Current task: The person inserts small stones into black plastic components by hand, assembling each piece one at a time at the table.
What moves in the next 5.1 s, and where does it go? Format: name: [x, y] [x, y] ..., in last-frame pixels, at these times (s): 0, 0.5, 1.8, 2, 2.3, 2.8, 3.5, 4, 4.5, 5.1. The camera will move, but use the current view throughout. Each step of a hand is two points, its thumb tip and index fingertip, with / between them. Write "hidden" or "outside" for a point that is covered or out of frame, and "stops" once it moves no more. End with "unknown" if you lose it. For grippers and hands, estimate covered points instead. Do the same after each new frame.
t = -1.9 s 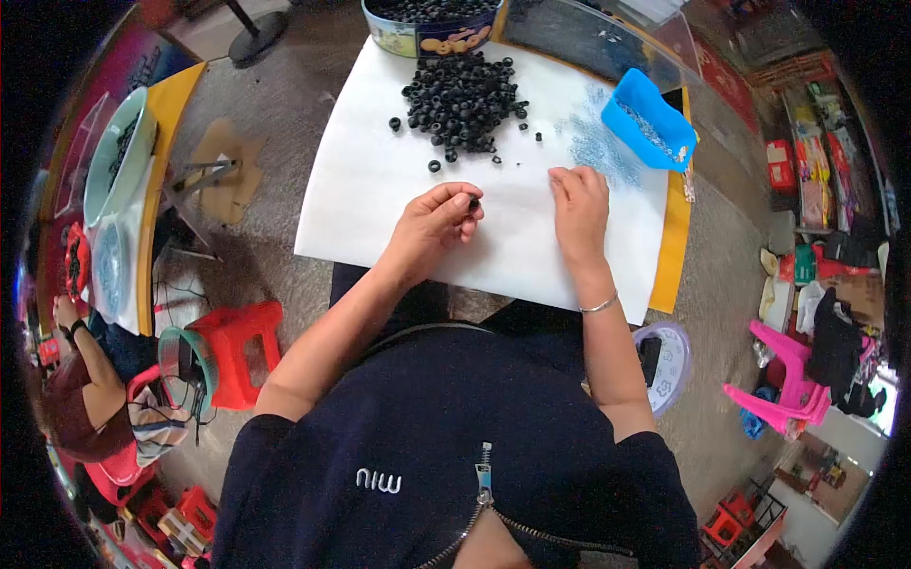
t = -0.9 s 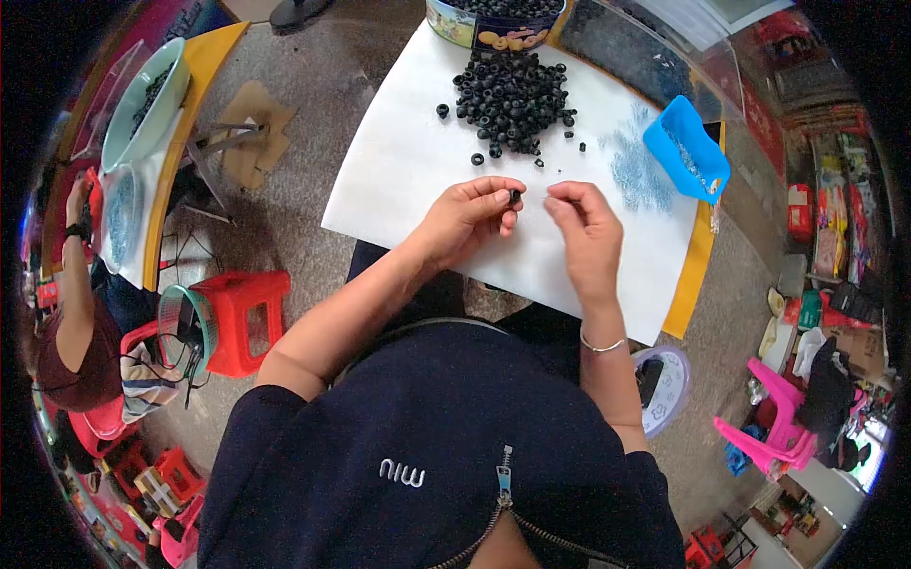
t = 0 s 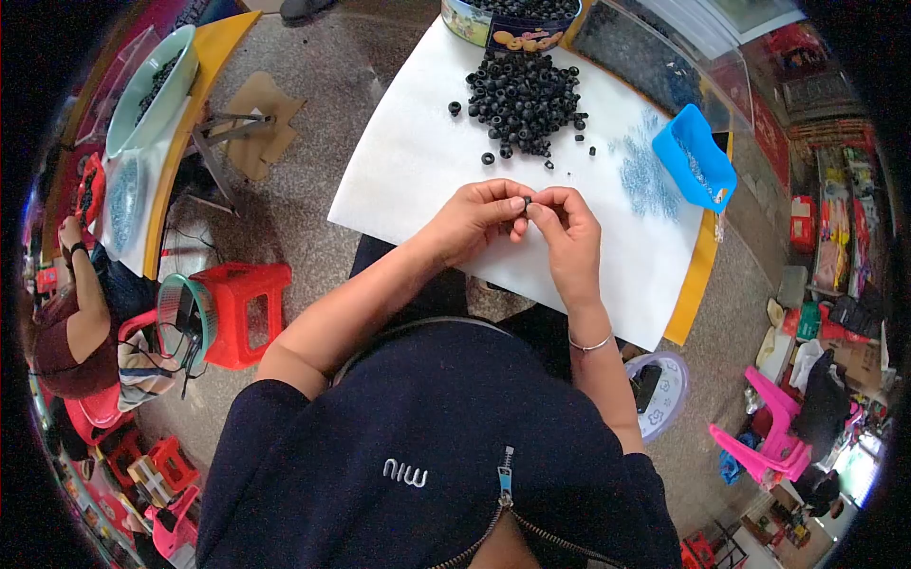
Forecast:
black plastic ring: [525, 205] [526, 200] [527, 202] [527, 204] [529, 212] [528, 209] [526, 204] [543, 227] [543, 223] hidden
small black plastic insert: [549, 165] [553, 161] [535, 202] hidden hidden hidden hidden hidden hidden hidden
left hand: [519, 201]/[534, 200] [517, 197]/[532, 194] [518, 198]/[532, 194] [521, 200]/[534, 198] [523, 208]/[535, 211] [538, 216]/[548, 223] [516, 180]/[541, 201] [529, 195]/[561, 230] [532, 192]/[559, 224] [541, 176]/[564, 183]
right hand: [533, 206]/[535, 206] [555, 170]/[558, 160] [541, 208]/[541, 195] [540, 211]/[539, 198] [545, 224]/[539, 207] [542, 231]/[545, 220] [563, 224]/[564, 214] [564, 235]/[564, 226] [567, 237]/[568, 228] [567, 196]/[576, 180]

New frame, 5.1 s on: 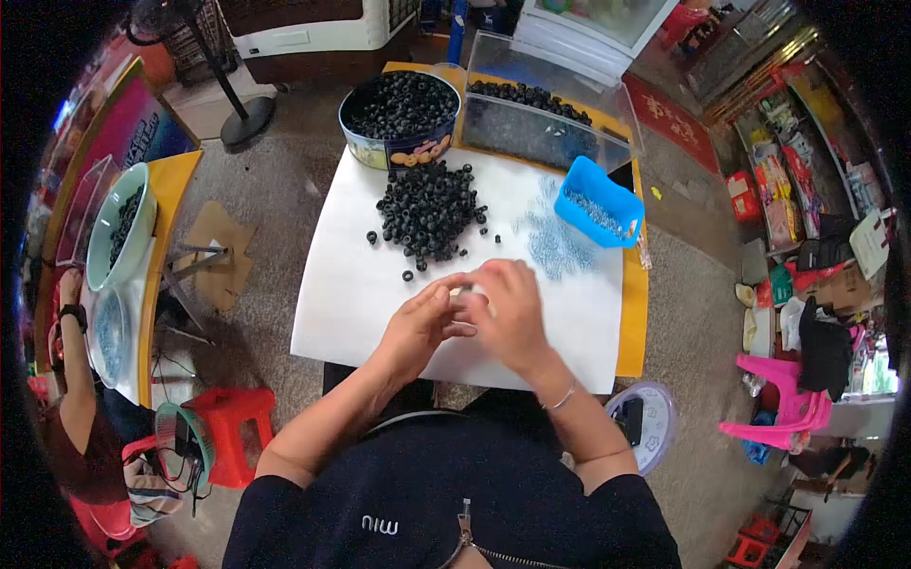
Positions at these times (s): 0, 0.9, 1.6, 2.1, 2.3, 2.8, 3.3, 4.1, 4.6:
black plastic ring: [407, 275] [408, 274] [469, 308] [464, 303] [463, 305] [461, 306] [460, 306] [450, 285] [446, 281]
tangle of tiny metal springs: hidden hidden hidden hidden hidden [555, 284] [520, 304] [515, 315] [521, 310]
left hand: [444, 286]/[469, 282] [406, 281]/[406, 271] [458, 305]/[473, 298] [456, 299]/[466, 294] [456, 298]/[464, 294] [454, 303]/[464, 298] [451, 304]/[462, 298] [443, 285]/[446, 269] [501, 321]/[505, 323]
right hand: [469, 296]/[472, 280] [498, 318]/[494, 311] [495, 331]/[491, 310] [570, 296]/[571, 290] [561, 280]/[563, 278] [554, 296]/[559, 283] [513, 338]/[515, 314] [521, 319]/[522, 311] [510, 328]/[510, 318]

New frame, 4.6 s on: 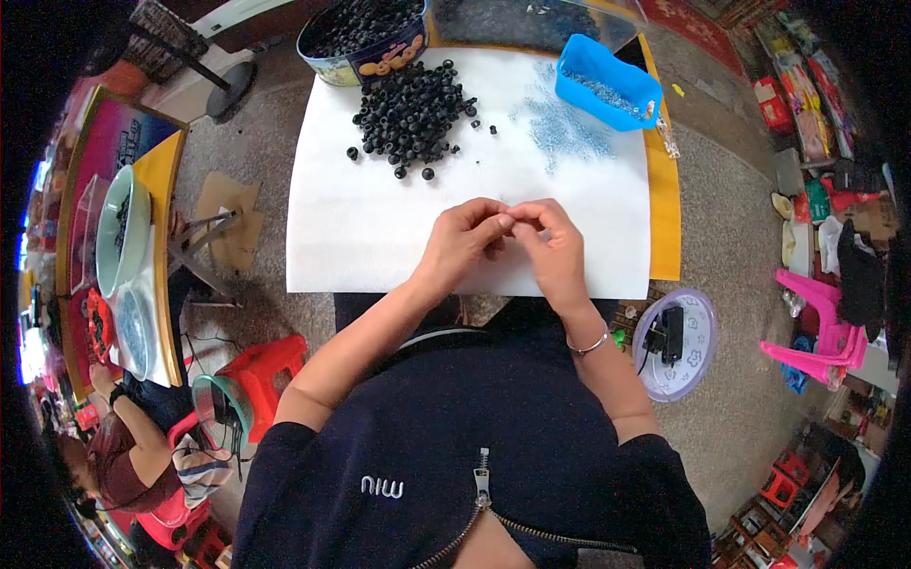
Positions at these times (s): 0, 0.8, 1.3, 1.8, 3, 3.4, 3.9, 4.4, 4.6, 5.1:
tangle of tiny metal springs: [528, 204] [537, 194] [520, 186] [522, 175] [518, 172] [518, 170] [517, 171] [520, 168] [519, 166] [515, 173]
left hand: [504, 218]/[510, 221] [509, 212]/[510, 196] [517, 187]/[518, 184] [519, 172]/[521, 175] [512, 160]/[514, 180] [513, 154]/[509, 174] [512, 155]/[508, 178] [512, 155]/[515, 170] [518, 158]/[519, 173] [512, 157]/[509, 180]
right hand: [515, 225]/[513, 214] [544, 200]/[547, 195] [528, 189]/[527, 185] [526, 176]/[531, 184] [523, 178]/[528, 177] [521, 177]/[526, 175] [526, 172]/[525, 179] [526, 169]/[532, 166] [525, 171]/[529, 177] [519, 179]/[528, 174]

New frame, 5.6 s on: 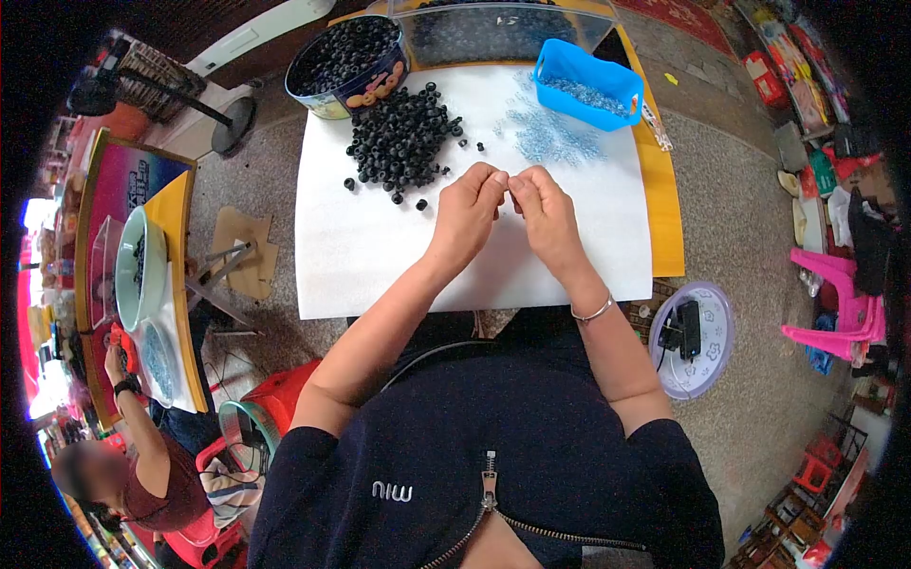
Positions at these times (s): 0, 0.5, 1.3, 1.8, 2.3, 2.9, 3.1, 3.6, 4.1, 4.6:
tangle of tiny metal springs: [508, 181] [510, 181] [513, 182] [506, 195] [499, 202] [504, 222] [504, 222] hidden hidden hidden
tangle of tiny metal springs: hidden hidden hidden hidden hidden hidden hidden hidden [545, 182] [526, 173]
left hand: [500, 173]/[503, 190] [487, 173]/[484, 185] [508, 187]/[505, 181] [499, 191]/[504, 190] [486, 195]/[493, 189] [470, 227]/[478, 210] [475, 232]/[478, 205] [484, 210]/[491, 184] [536, 188]/[540, 184] [520, 176]/[522, 172]
right hand: [512, 179]/[517, 191] [518, 188]/[517, 180] [530, 177]/[521, 187] [513, 192]/[514, 192] [514, 207]/[512, 201] [544, 213]/[541, 207] [561, 192]/[556, 175] [559, 196]/[545, 174] [574, 207]/[568, 195] [579, 204]/[578, 183]

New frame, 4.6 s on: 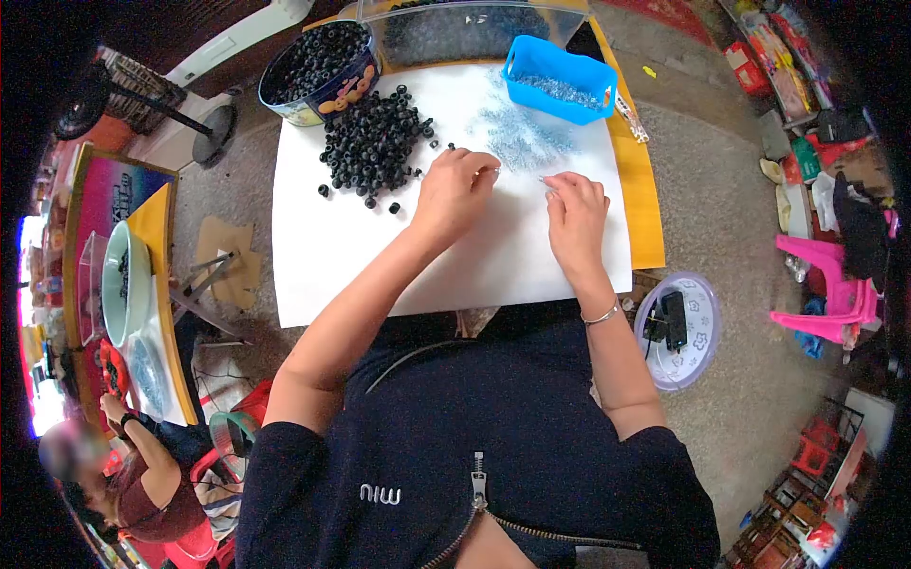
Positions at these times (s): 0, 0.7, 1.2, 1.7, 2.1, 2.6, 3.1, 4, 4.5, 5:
tangle of tiny metal springs: [497, 171] [506, 192] [490, 200] [483, 207] [491, 203] [494, 199] [494, 197] hidden hidden hidden
left hand: [491, 174]/[493, 170] [494, 190]/[507, 191] [485, 196]/[498, 210] [479, 202]/[489, 216] [480, 198]/[485, 207] [482, 196]/[486, 199] [487, 202]/[486, 195] [479, 181]/[480, 179] [412, 209]/[413, 202] [379, 211]/[380, 206]
right hand: [553, 200]/[551, 178] [516, 201]/[516, 185] [499, 204]/[501, 200] [486, 213]/[494, 211] [499, 196]/[506, 205] [503, 193]/[503, 200] [498, 196]/[504, 197] [518, 199]/[518, 190] [540, 199]/[539, 189] [509, 220]/[506, 213]

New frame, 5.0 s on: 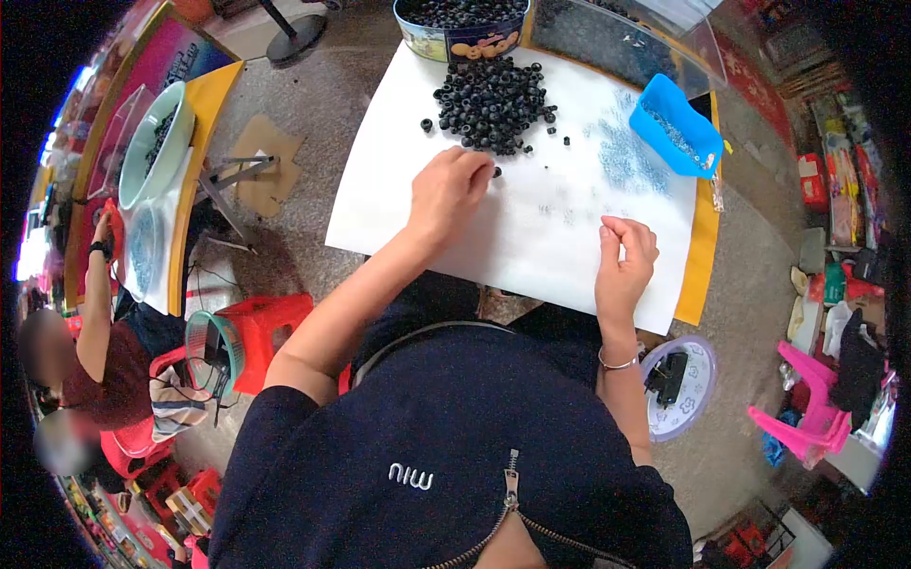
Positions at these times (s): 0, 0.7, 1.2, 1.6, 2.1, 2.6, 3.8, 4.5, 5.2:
black plastic ring: [495, 172] [495, 192] [511, 192] [513, 194] [513, 195] [514, 200] [508, 194] [512, 203] hidden
small black plastic insert: [528, 149] [528, 149] [528, 149] [528, 149] [528, 149] [528, 149] [534, 155] [518, 202] hidden
left hand: [487, 169]/[486, 165] [496, 200]/[496, 189] [500, 192]/[512, 187] [504, 193]/[516, 188] [503, 194]/[516, 189] [506, 198]/[519, 193] [499, 196]/[513, 190] [508, 200]/[519, 195] [519, 211]/[532, 214]
right hand: [605, 231]/[605, 223] [594, 204]/[595, 197] [561, 179]/[560, 180] [572, 187]/[574, 182] [545, 178]/[542, 176] [520, 200]/[523, 194] [531, 160]/[532, 155] [522, 204]/[516, 190] [525, 221]/[522, 209]

